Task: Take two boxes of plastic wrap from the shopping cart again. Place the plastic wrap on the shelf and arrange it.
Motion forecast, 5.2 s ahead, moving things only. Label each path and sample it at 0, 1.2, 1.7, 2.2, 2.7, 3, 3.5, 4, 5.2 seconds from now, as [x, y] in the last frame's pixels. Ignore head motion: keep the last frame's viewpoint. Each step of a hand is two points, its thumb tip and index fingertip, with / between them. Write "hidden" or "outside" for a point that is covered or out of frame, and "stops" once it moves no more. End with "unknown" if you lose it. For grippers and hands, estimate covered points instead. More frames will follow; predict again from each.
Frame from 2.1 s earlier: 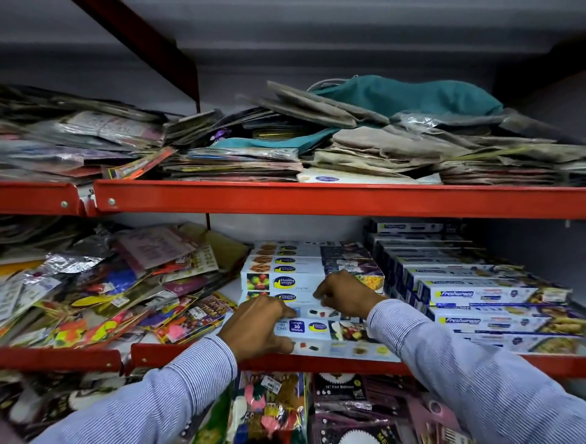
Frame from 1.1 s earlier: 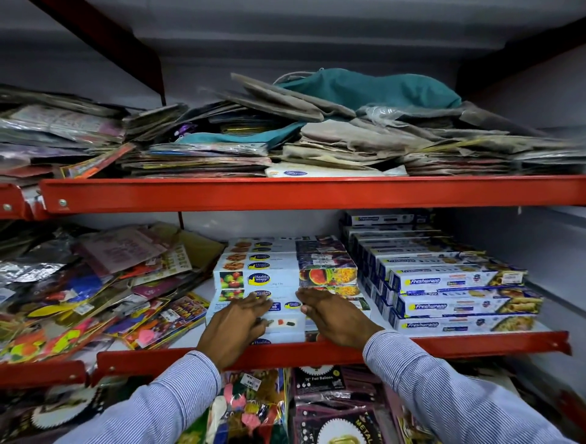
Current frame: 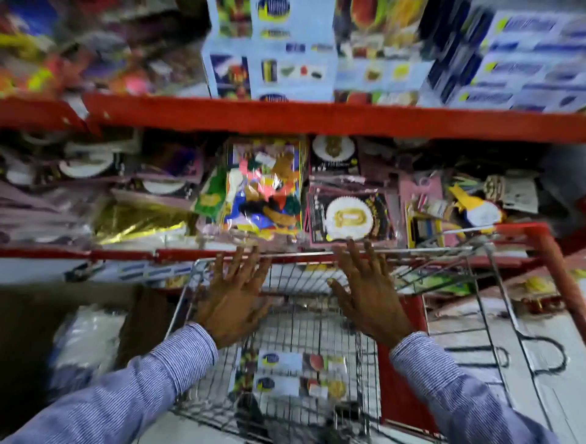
light blue plastic wrap box: [293, 363] [297, 323] [296, 232] outside outside outside outside outside outside
light blue plastic wrap box: [291, 386] [292, 382] [297, 321] [295, 145] [283, 38] [285, 29] [303, 23] [320, 0] [316, 23]
left hand: [271, 301]/[265, 260] [271, 379]/[280, 370] [280, 337]/[288, 306] [269, 172]/[283, 106] [278, 71]/[286, 17] [276, 58]/[290, 8] [290, 43]/outside [304, 16]/outside [288, 33]/outside
right hand: [333, 280]/[336, 246] [306, 337]/[307, 313] [303, 250]/[305, 211] [305, 17]/outside [322, 7]/outside [323, 18]/outside outside outside outside

